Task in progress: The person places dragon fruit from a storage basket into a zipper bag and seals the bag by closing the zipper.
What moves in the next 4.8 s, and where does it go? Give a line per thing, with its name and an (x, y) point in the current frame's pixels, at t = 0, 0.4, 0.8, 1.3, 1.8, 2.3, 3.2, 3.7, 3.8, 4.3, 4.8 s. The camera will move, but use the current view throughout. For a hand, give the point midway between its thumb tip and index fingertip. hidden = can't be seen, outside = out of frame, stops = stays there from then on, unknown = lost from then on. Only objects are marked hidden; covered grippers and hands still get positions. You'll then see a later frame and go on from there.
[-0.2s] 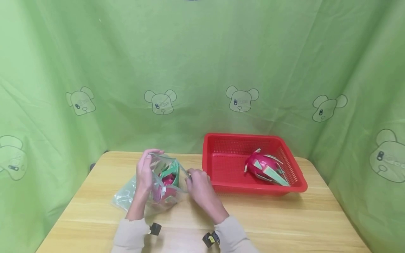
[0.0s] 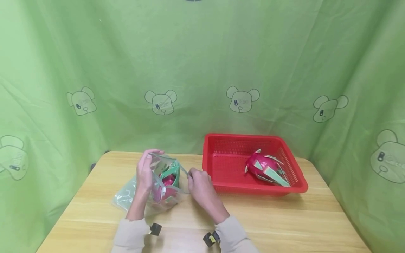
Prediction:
clear zipper bag: (155, 186) (155, 185) (155, 184) (156, 183) (163, 177) (166, 174) (167, 173) (168, 169) (167, 168) (168, 164) (169, 158)
dragon fruit: (166, 188) (166, 188) (166, 188) (165, 186) (165, 178) (165, 177) (172, 181) (174, 181) (175, 180) stops
left hand: (166, 152) (164, 152) (164, 151) (165, 151) (163, 149) (159, 145) (159, 141) (158, 137) (158, 136) (159, 131) (158, 123)
right hand: (198, 176) (198, 175) (196, 172) (196, 169) (198, 163) (198, 158) (202, 147) (201, 142) (201, 140) (201, 133) (202, 126)

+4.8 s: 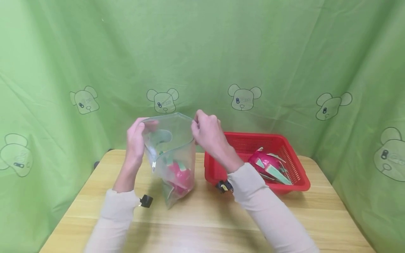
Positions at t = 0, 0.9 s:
left hand: (160, 122) (156, 111)
right hand: (204, 125) (203, 116)

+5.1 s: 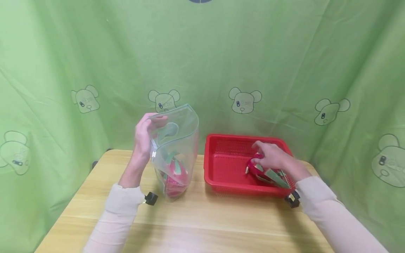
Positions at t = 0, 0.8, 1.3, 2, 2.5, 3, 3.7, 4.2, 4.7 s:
dragon fruit: (265, 169) (264, 168) (264, 168) (264, 167) (260, 163) (260, 161) (259, 159) stops
right hand: (260, 155) (270, 164) (275, 169) (274, 172) (274, 168) unknown

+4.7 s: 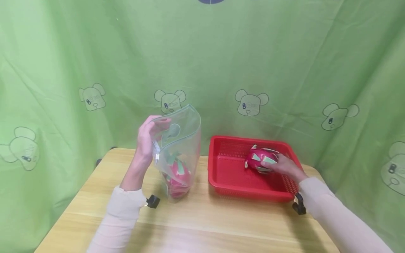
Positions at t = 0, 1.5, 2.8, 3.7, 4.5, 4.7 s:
dragon fruit: (263, 160) (266, 162) (280, 142) (301, 136) (312, 132) (312, 133)
right hand: (277, 160) (279, 160) (297, 146) (316, 144) (330, 144) (330, 144)

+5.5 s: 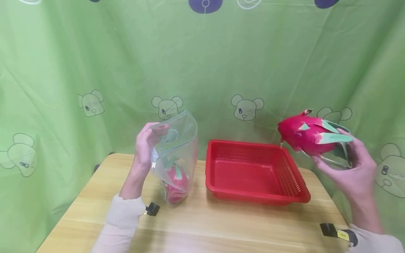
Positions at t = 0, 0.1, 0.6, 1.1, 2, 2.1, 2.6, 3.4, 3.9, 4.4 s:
dragon fruit: (310, 136) (310, 135) (310, 132) (303, 128) (285, 122) (281, 121) (271, 118) (257, 114) (248, 112) (239, 112)
right hand: (335, 148) (337, 148) (341, 147) (334, 141) (317, 134) (313, 133) (301, 129) (287, 122) (279, 118) (269, 117)

